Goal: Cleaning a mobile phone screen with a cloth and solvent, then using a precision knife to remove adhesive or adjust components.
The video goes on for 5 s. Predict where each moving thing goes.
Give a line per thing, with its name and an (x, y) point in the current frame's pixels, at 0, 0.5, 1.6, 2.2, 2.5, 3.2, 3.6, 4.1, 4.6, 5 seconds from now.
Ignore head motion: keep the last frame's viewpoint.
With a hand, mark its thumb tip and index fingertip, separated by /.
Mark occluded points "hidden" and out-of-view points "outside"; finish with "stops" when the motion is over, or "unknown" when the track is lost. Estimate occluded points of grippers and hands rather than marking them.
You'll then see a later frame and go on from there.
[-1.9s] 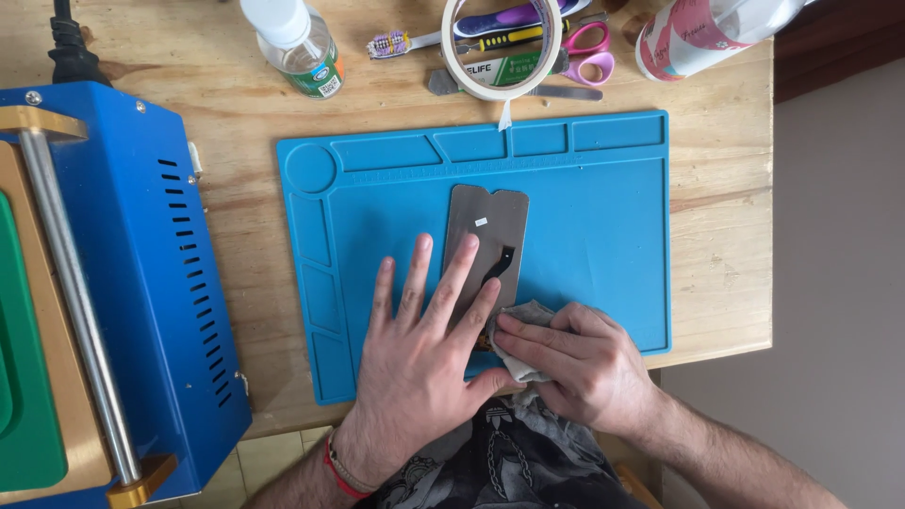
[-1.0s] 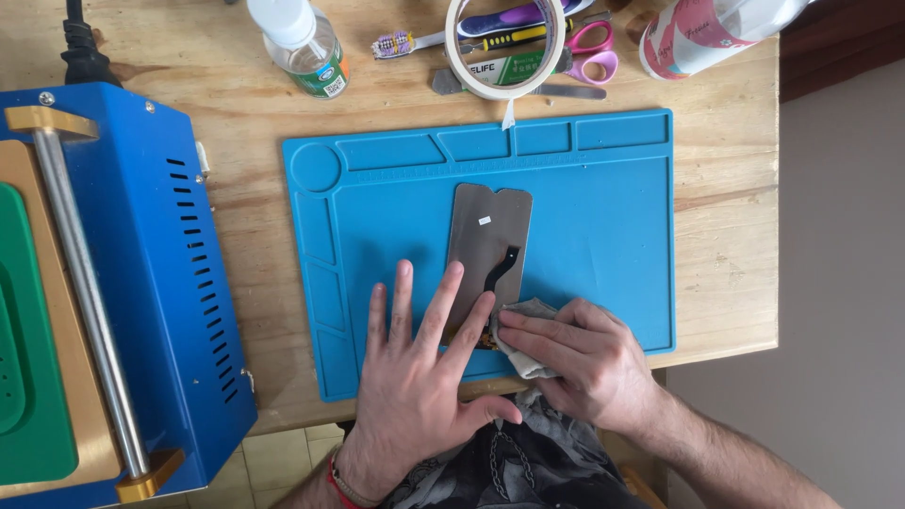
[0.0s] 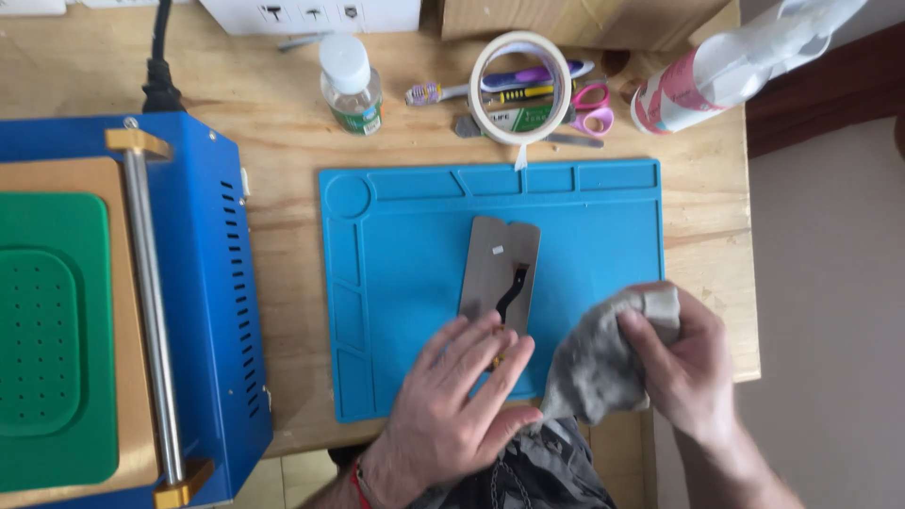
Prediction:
grey cleaning cloth: (601, 361) (629, 402) outside outside outside outside outside hidden hidden hidden
metal precision knife (scalpel): (564, 139) (564, 139) (564, 139) (561, 139) (575, 147) (623, 350) (740, 276) (556, 183) (551, 176) (548, 178)
left hand: (544, 419)/(529, 342) (538, 395)/(567, 444) (504, 382)/(488, 375) (507, 383)/(485, 390) (510, 379)/(489, 383) (558, 369)/(545, 372) (470, 360)/(471, 388) (563, 363)/(524, 272) (561, 351)/(522, 267) (560, 351)/(521, 267)
right hand: (625, 311)/(617, 306) (613, 457)/(593, 450) outside (578, 137)/(576, 124) (608, 146)/(604, 150) (668, 342)/(656, 299) (733, 272)/(715, 284) (530, 204)/(528, 205) (524, 204)/(531, 196) (519, 208)/(529, 199)

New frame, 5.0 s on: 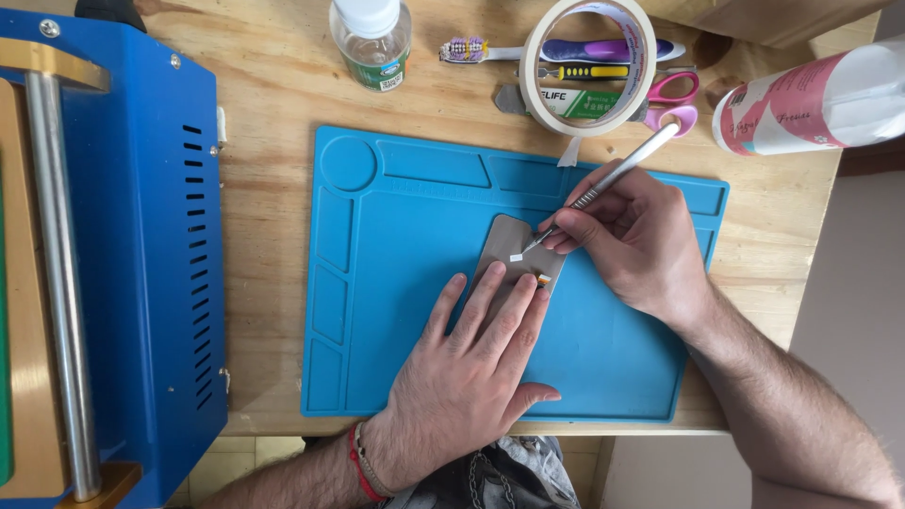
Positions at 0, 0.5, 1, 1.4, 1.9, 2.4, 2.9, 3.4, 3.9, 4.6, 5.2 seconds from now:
metal precision knife (scalpel): (600, 187) (598, 186) (594, 185) (592, 186) (594, 186) (592, 188) (572, 167) (546, 170) stops
right hand: (556, 215)/(570, 207) (554, 217)/(568, 205) (553, 217)/(565, 206) (553, 216)/(569, 206) (555, 214)/(569, 204) (552, 218)/(567, 208) (536, 203)/(549, 196) (522, 210)/(530, 210) stops

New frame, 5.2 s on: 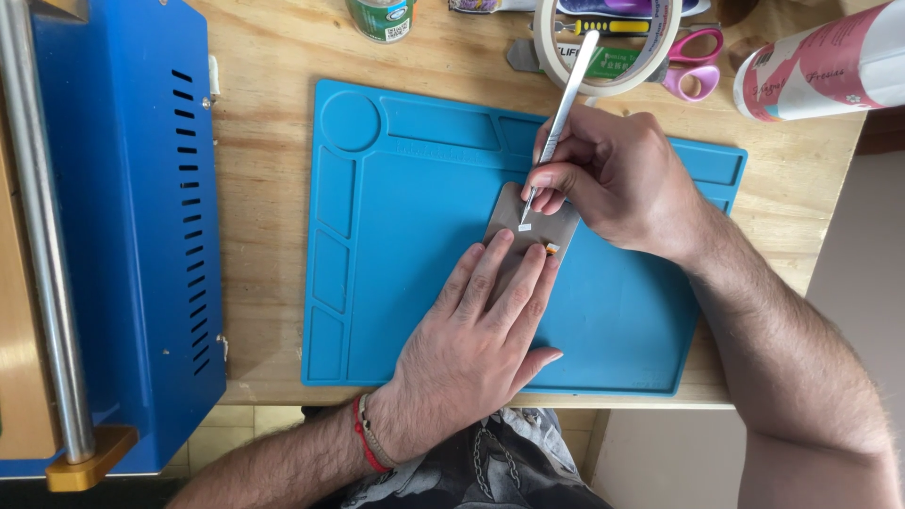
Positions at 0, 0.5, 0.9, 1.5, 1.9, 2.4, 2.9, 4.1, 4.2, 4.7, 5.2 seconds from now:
metal precision knife (scalpel): (559, 124) (557, 124) (557, 123) (553, 124) (606, 114) (606, 304) (592, 308) (580, 306) stops
right hand: (535, 171)/(544, 167) (532, 174)/(544, 166) (531, 174)/(543, 169) (538, 172)/(542, 169) (563, 157)/(580, 143) (561, 277)/(559, 255) (569, 280)/(552, 264) (560, 280)/(539, 263) stops

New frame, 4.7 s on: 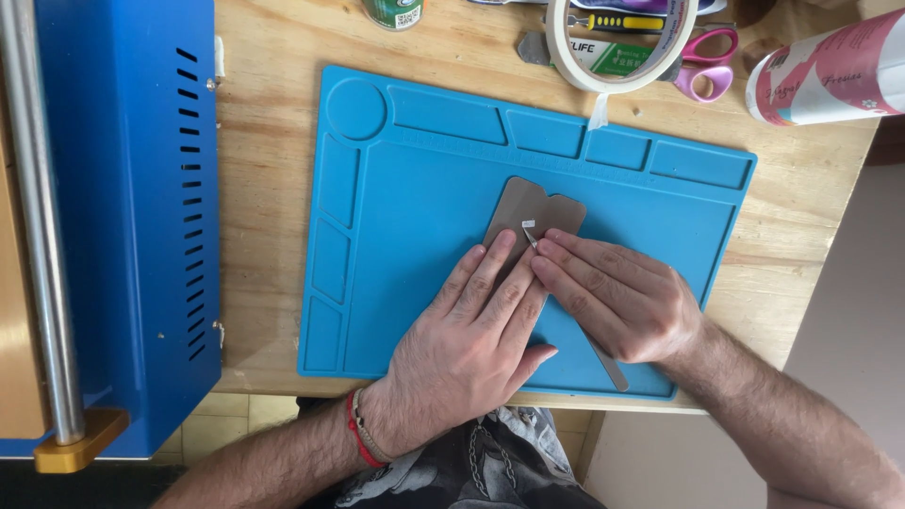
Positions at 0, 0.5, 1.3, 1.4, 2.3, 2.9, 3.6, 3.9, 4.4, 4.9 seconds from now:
metal precision knife (scalpel): (575, 311) (577, 311) (604, 124) (536, 115) (473, 157) stops
right hand: (559, 280)/(538, 261) (561, 285)/(540, 262) (550, 185)/(560, 180) (521, 172)/(530, 178) (495, 179)/(513, 196) (487, 188)/(509, 198) (506, 175)/(516, 197) (488, 182)/(506, 197) (489, 184)/(515, 195) (499, 180)/(516, 196)

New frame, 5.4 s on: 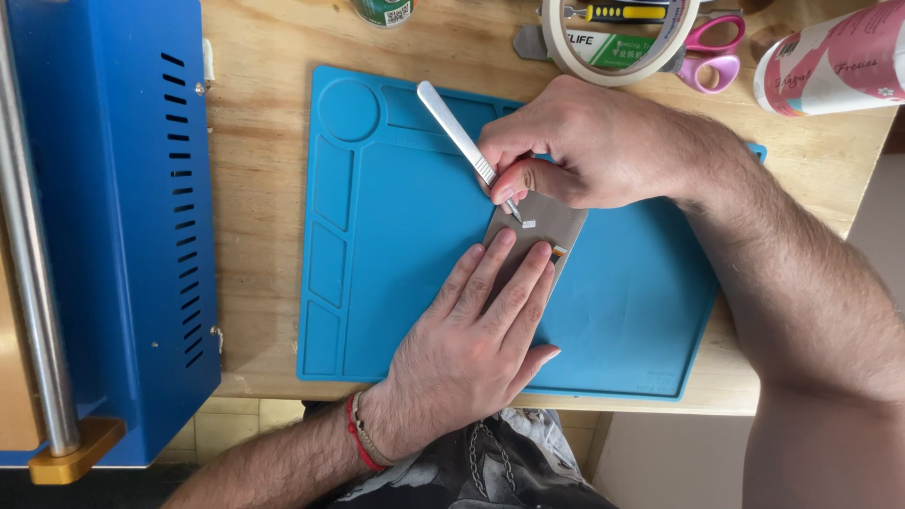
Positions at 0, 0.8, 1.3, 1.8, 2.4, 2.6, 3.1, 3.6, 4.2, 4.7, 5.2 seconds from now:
metal precision knife (scalpel): (472, 153) (474, 154) (472, 148) (498, 107) (644, 343) (647, 331) (654, 205) (636, 203) stops
left hand: (559, 344)/(552, 264) (560, 342)/(552, 264) (560, 343)/(553, 266) (558, 344)/(552, 265) (525, 337)/(513, 342) (531, 349)/(512, 351) (551, 352)/(544, 277) (546, 342)/(544, 272) stops
right hand: (501, 175)/(515, 193) (495, 187)/(514, 196) (490, 181)/(510, 193) (500, 176)/(501, 177) (576, 361)/(573, 347) (587, 343)/(584, 334) (616, 208)/(626, 211) (593, 205)/(605, 216) (593, 204)/(606, 217) (591, 202)/(587, 217) (592, 203)/(605, 215)

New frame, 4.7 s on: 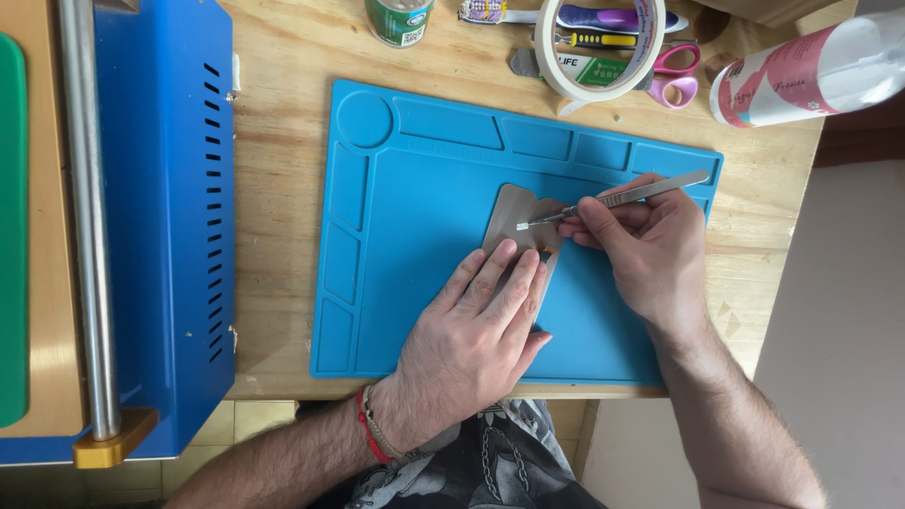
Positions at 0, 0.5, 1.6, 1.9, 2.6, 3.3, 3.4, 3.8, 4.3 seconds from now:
right hand: (581, 201)/(578, 215) (583, 201)/(593, 212) (582, 202)/(595, 213) (582, 200)/(592, 211) (579, 200)/(586, 212) (578, 202)/(590, 213) (580, 203)/(593, 215) (596, 207)/(614, 217) (583, 207)/(598, 219)

